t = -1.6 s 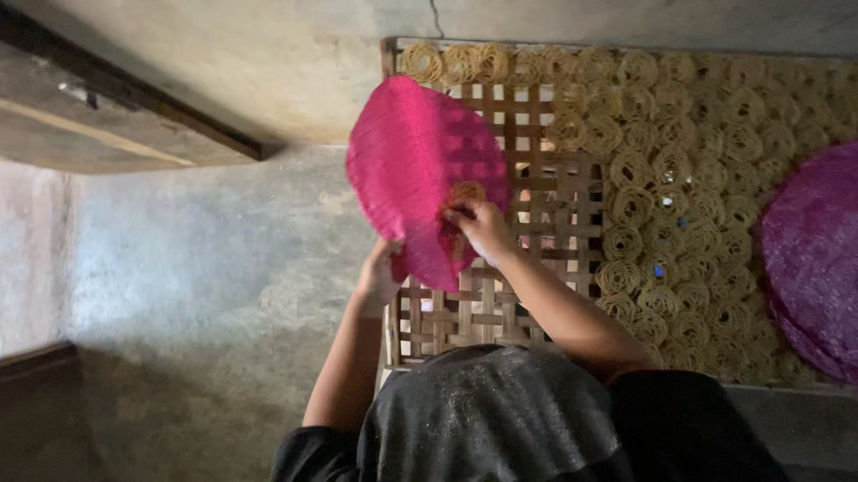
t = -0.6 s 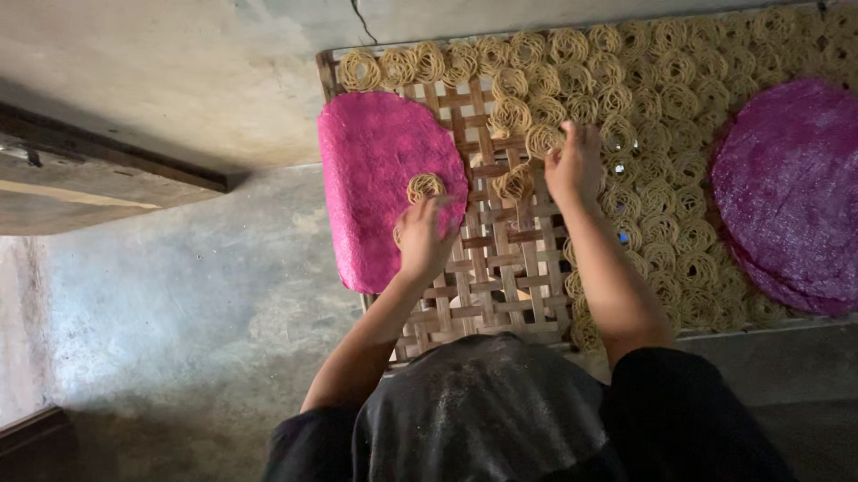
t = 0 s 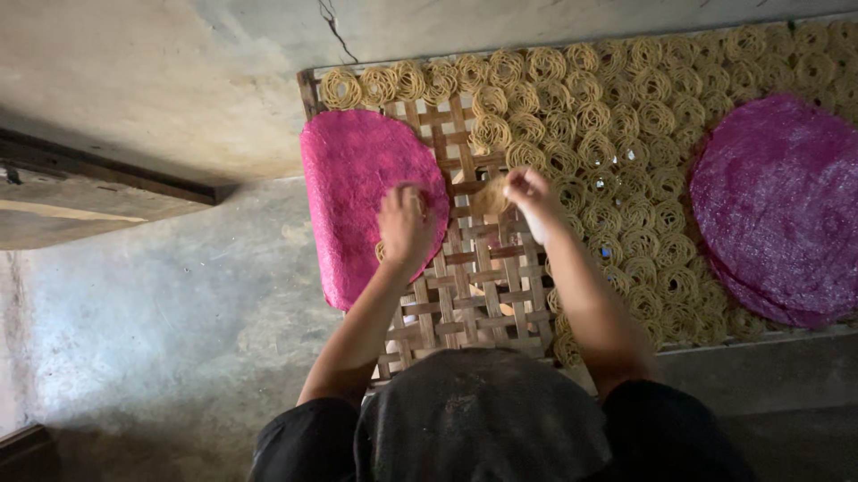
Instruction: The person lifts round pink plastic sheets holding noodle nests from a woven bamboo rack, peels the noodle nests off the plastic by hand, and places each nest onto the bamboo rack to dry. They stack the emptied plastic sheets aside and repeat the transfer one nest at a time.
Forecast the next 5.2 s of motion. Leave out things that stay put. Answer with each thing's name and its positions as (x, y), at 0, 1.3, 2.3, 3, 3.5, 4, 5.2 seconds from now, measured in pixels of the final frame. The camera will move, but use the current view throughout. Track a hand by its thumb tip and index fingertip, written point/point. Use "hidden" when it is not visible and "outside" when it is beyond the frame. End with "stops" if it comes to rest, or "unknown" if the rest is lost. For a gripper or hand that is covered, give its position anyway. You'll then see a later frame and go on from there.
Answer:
round pink plastic sheet: (369, 204) (369, 204) (358, 219) (354, 238) (349, 243) (345, 260) outside
stack of empty purple-pink plastic sheets: (783, 209) (783, 209) (783, 209) (783, 209) (783, 209) (783, 209) outside
noodle nest: (492, 197) (491, 161) (491, 161) (491, 161) hidden hidden hidden
noodle nest: (413, 201) (522, 188) (532, 192) hidden hidden hidden hidden
noodle nest: (386, 250) (386, 250) (429, 273) (497, 188) (498, 188) (498, 188) hidden
left hand: (429, 209)/(415, 186) (358, 295)/(328, 278) (357, 282)/(371, 253) (295, 302)/(311, 275) (295, 308)/(307, 283) (296, 307)/(286, 279) outside
right hand: (501, 191)/(509, 185) (526, 192)/(533, 184) (426, 256)/(415, 257) (505, 179)/(506, 169) (500, 147)/(510, 140) (635, 183)/(673, 164) outside

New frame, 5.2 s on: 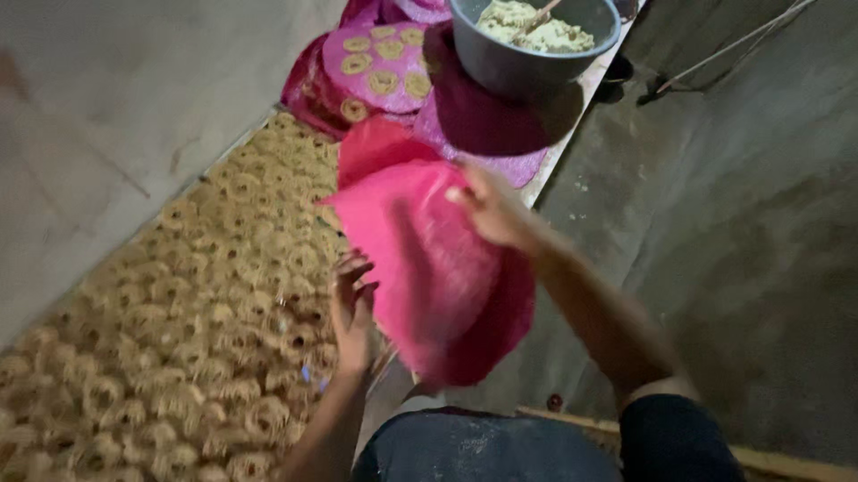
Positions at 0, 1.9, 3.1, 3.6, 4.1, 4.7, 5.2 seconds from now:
round pink plastic sheet: (379, 67) (379, 67) (377, 63) (368, 32) (358, 10) (376, 55) (364, 97)
round magenta plastic sheets: hidden hidden (431, 70) (421, 29) (407, 14) (429, 86) (426, 97)
left hand: (365, 295)/(359, 263) (432, 220)/(422, 218) (378, 108)/(367, 129) (363, 93)/(347, 105) (356, 100)/(349, 104) (365, 86)/(337, 105) (337, 121)/(321, 140)

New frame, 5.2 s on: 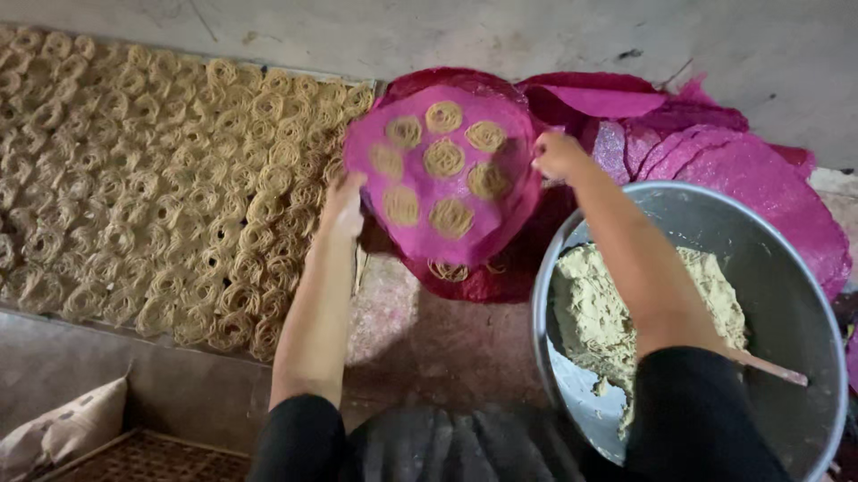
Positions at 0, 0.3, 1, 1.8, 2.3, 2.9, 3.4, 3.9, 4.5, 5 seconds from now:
round pink plastic sheet: (440, 171) (443, 172) (389, 214) outside outside outside stops
round magenta plastic sheets: (496, 241) (490, 247) (456, 274) (13, 391) outside hidden hidden hidden hidden hidden
noodle nest: (444, 116) (444, 116) (444, 116) (444, 116) (444, 116) (444, 116) outside outside outside outside
noodle nest: (404, 131) (404, 131) (404, 131) (404, 131) (404, 131) (404, 131) outside outside outside outside
left hand: (367, 161)/(354, 156) (376, 183)/(364, 171) (279, 214)/(298, 194) outside outside outside outside outside outside outside
right hand: (527, 160)/(532, 147) (506, 164)/(537, 150) (423, 149)/(442, 115) outside outside outside outside outside outside outside

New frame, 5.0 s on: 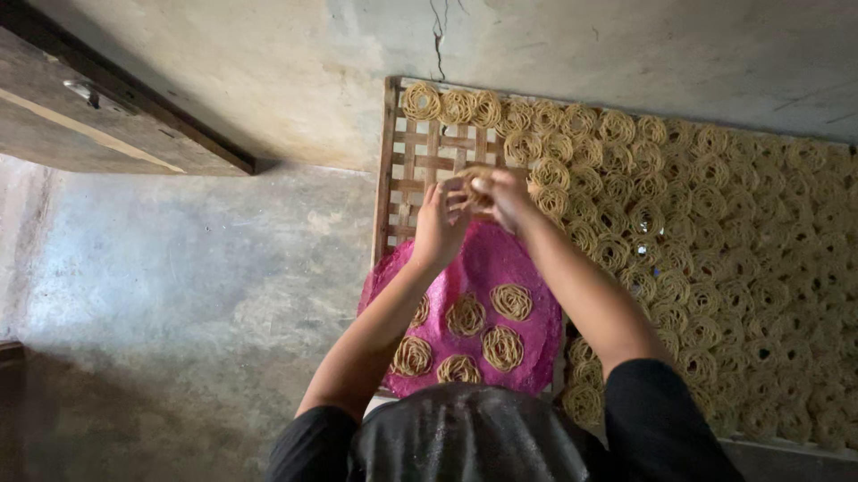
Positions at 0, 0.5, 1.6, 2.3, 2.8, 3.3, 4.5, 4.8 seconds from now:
noodle nest: (476, 186) (487, 139) hidden (492, 143) stops
noodle nest: (417, 311) (417, 311) (463, 146) (459, 137) stops
noodle nest: (511, 301) (511, 301) (511, 301) (495, 292) (527, 286) (439, 139) hidden hidden
noodle nest: (465, 316) (465, 316) (465, 316) (465, 316) (466, 303) (400, 287) (403, 123) (400, 127)
left hand: (465, 207)/(463, 182) (383, 308)/(367, 288) (382, 298)/(364, 279) (430, 301)/(432, 277) (476, 309)/(471, 293) (399, 292)/(390, 279) (367, 301)/(355, 272) (382, 305)/(378, 278)
right hand: (471, 174)/(465, 174) (483, 131)/(484, 107) (461, 132)/(455, 124) (483, 286)/(488, 279) (534, 280)/(533, 280) (436, 126)/(435, 109) (412, 119)/(399, 87) (418, 141)/(415, 110)

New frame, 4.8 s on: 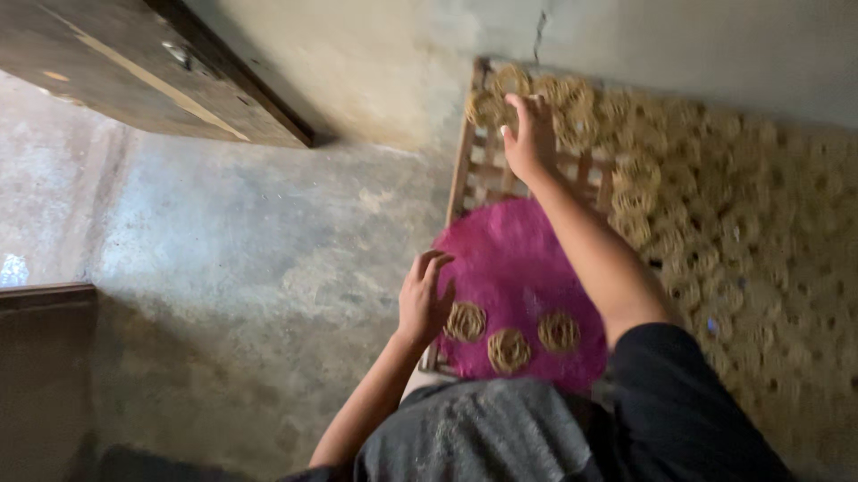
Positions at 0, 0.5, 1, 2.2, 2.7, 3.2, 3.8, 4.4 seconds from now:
round pink plastic sheet: (516, 292) (516, 292) (516, 292) (516, 292) (516, 292) (516, 292) (516, 292) (538, 285)
noodle nest: (559, 331) (549, 330) (548, 324) (594, 168) (608, 166) stops
noodle nest: (508, 351) (504, 359) (501, 353) (499, 333) (502, 230) (553, 160) (569, 154) (569, 154)
noodle nest: (464, 321) (464, 321) (464, 321) (464, 321) (464, 321) (464, 321) (474, 316) (503, 321)
left hand: (451, 287)/(451, 259) (514, 347)/(520, 330) (497, 346)/(500, 331) (502, 335)/(503, 319) (504, 256)/(497, 239) (427, 301)/(403, 274) (439, 303)/(445, 289) (456, 313)/(459, 293)
right hand: (503, 124)/(507, 91) (543, 368)/(555, 339) (526, 349)/(541, 322) (597, 158)/(601, 142) (535, 219)/(516, 231) (560, 155)/(561, 142) (478, 316)/(498, 319) (500, 329)/(495, 320)

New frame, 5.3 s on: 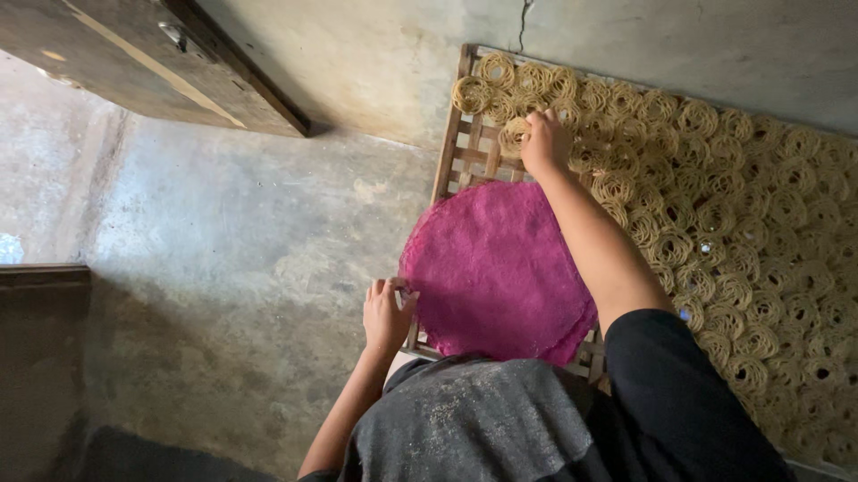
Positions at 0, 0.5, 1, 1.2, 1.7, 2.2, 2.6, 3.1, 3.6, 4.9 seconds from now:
round pink plastic sheet: (499, 274) (526, 265) (758, 320) (737, 310) stops
noodle nest: hidden hidden (536, 225) (536, 225) (538, 216) (478, 145) (488, 135) stops
noodle nest: hidden (493, 204) (493, 204) (496, 203) (468, 205) (410, 229) (408, 216) (466, 133) (471, 127) (471, 127)
noodle nest: hidden (455, 237) (455, 237) (455, 237) (455, 237) (455, 237) (455, 237) (455, 237) (455, 237) (619, 264)
left hand: (415, 294)/(402, 281) (507, 305)/(507, 284) (479, 227)/(466, 210) (493, 212)/(479, 201) (461, 205)/(456, 203) (408, 230)/(403, 230) (412, 223)/(404, 219) (415, 231)/(397, 213) (429, 278)/(421, 267) (423, 174)/(426, 174)
right hand: (520, 130)/(526, 117) (527, 260)/(528, 263) (854, 337)/outside (618, 257)/(627, 251) (546, 215)/(549, 219) (480, 133)/(478, 124) (470, 138)/(478, 127) (470, 124)/(460, 112) (457, 196)/(461, 189) (621, 260)/(627, 246)

